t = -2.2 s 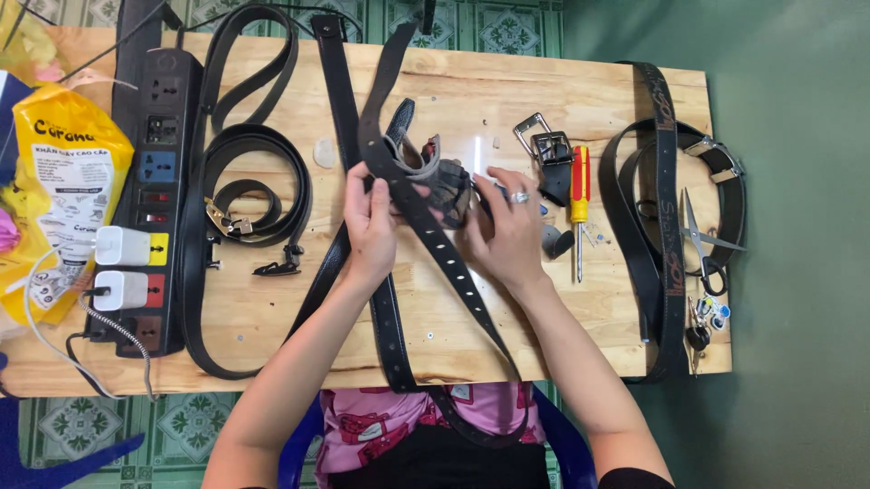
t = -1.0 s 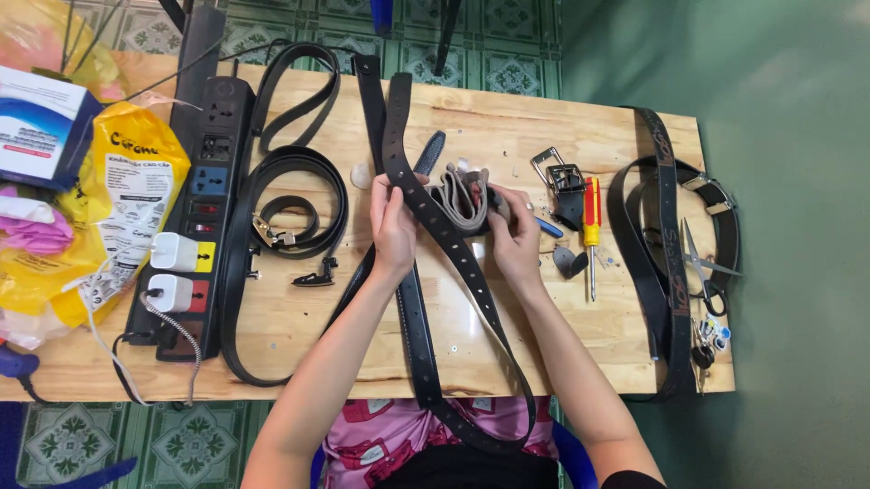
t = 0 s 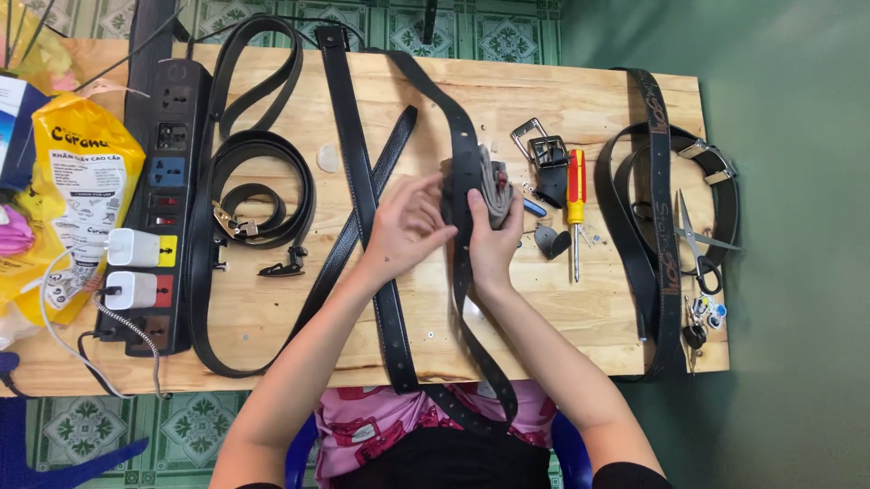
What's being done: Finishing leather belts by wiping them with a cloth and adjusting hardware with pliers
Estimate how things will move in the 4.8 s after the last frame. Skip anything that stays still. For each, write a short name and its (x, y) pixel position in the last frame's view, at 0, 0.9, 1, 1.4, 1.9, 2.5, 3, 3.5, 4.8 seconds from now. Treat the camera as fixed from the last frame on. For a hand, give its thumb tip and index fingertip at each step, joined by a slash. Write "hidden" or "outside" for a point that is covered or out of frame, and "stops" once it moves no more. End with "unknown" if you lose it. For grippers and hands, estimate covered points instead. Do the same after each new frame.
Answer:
black perforated leather belt: (462, 261) (442, 267) (442, 267) (438, 267) (436, 264) (442, 257) (446, 263) (450, 271) (442, 258)
folded gray cloth: (487, 190) (455, 181) (444, 183) (416, 169) (404, 163) (405, 72) (409, 119) (417, 193) (407, 148)
left hand: (455, 228)/(435, 165) (433, 240)/(421, 183) (437, 236)/(403, 167) (436, 232)/(379, 154) (447, 222)/(366, 159) (454, 236)/(381, 156) (460, 251)/(396, 148) (449, 231)/(390, 147) (458, 244)/(381, 151)
right hand: (472, 190)/(494, 180) (433, 197)/(475, 171) (437, 204)/(466, 169) (426, 198)/(437, 170) (427, 191)/(425, 146) (411, 98)/(430, 75) (421, 151)/(429, 115) (427, 233)/(439, 195) (423, 172)/(433, 144)

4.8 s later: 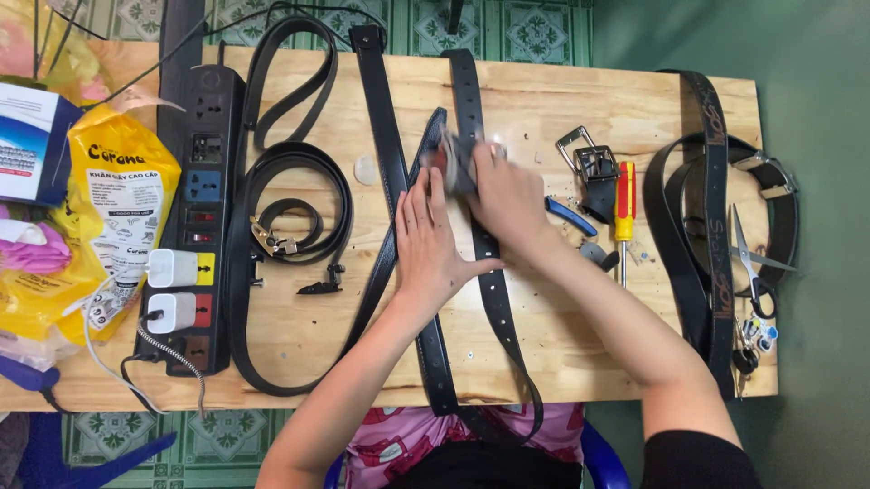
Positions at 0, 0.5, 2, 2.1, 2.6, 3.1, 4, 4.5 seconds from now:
folded gray cloth: (454, 163) (440, 98) (441, 59) (438, 39) (470, 209) (438, 35) (455, 163) (432, 33)
left hand: (505, 266)/(432, 171) (505, 267)/(427, 175) (506, 263)/(430, 171) (505, 264)/(431, 171) (487, 242)/(425, 175) (507, 259)/(442, 171) (500, 280)/(437, 176) (503, 266)/(432, 174)
right hand: (470, 189)/(482, 160) (456, 129)/(472, 63) (452, 79)/(475, 28) (452, 52)/(469, 40) (478, 238)/(494, 207) (445, 61)/(468, 27) (470, 195)/(476, 155) (445, 70)/(459, 29)

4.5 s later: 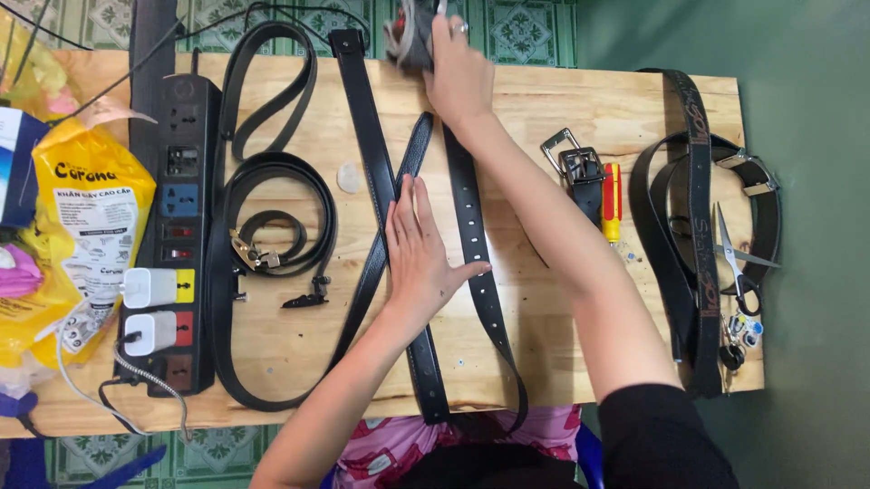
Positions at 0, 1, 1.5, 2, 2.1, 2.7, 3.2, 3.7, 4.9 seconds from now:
black perforated leather belt: (481, 284) (488, 282) (488, 283) (504, 294) (504, 294) (514, 301) (513, 302) (508, 311) (522, 343)
folded gray cloth: (412, 34) (429, 86) (441, 66) (514, 178) (513, 181) (527, 175) (521, 174) (516, 175) (517, 187)
left hand: (492, 269)/(417, 180) (494, 262)/(426, 185) (495, 263)/(459, 205) (466, 238)/(459, 200) (444, 223)/(446, 199) (522, 290)/(482, 215) (528, 311)/(507, 295) (535, 429)/(527, 420) (528, 472)/(549, 443)
right hand: (427, 71)/(440, 29) (443, 111)/(457, 75) (442, 93)/(462, 62) (511, 183)/(514, 171) (507, 192)/(509, 180) (502, 191)/(504, 172) (506, 188)/(506, 171) (507, 192)/(515, 168) (509, 205)/(524, 173)

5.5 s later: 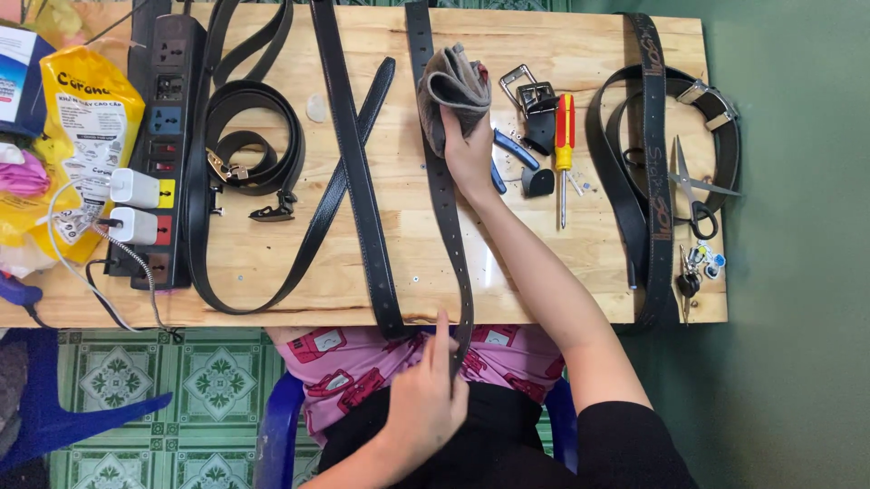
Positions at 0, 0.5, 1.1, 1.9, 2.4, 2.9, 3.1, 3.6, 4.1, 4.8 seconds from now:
black perforated leather belt: (455, 251) (439, 252) (432, 249) (431, 252) (431, 249) (434, 247) (434, 249) (432, 243) (431, 229) (424, 218)
folded gray cloth: (454, 92) (456, 92) (441, 98) (438, 101) (437, 100) (437, 99) (439, 100) (450, 93) (438, 102) (402, 13)
left hand: (458, 379)/(443, 317) (442, 369)/(437, 342) (441, 328)/(443, 280) (430, 340)/(421, 346) (429, 335)/(427, 340) (420, 352)/(427, 350) (418, 356)/(429, 353) (400, 251)/(402, 210) (436, 217)/(393, 91) (432, 211)/(373, 96)
right hand: (446, 103)/(474, 73) (445, 101)/(467, 73) (432, 109)/(464, 70) (429, 114)/(457, 75) (428, 114)/(456, 75) (429, 114)/(457, 73) (430, 112)/(452, 75) (447, 103)/(451, 85) (437, 124)/(451, 105) (416, 39)/outside

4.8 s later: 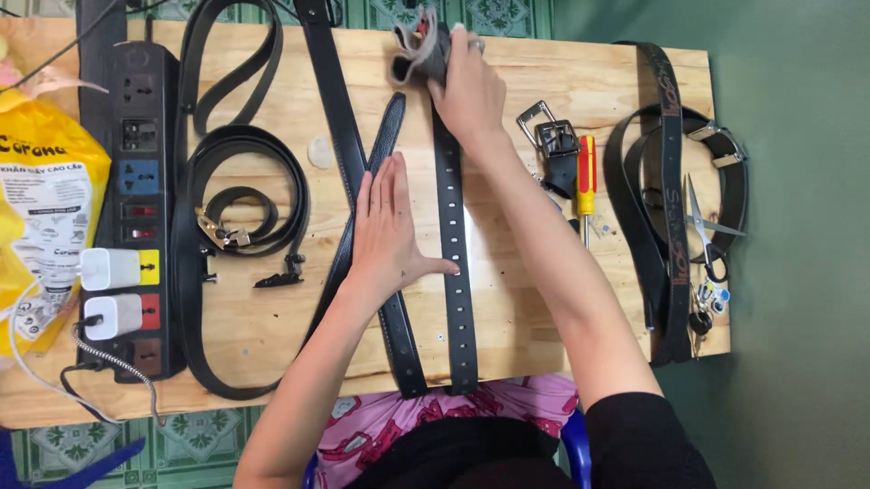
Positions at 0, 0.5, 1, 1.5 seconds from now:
folded gray cloth: (420, 52) (432, 209) (443, 9) (425, 142)
right hand: (434, 80)/(457, 34) (439, 237)/(460, 179) (457, 51)/outside (438, 177)/(454, 117)

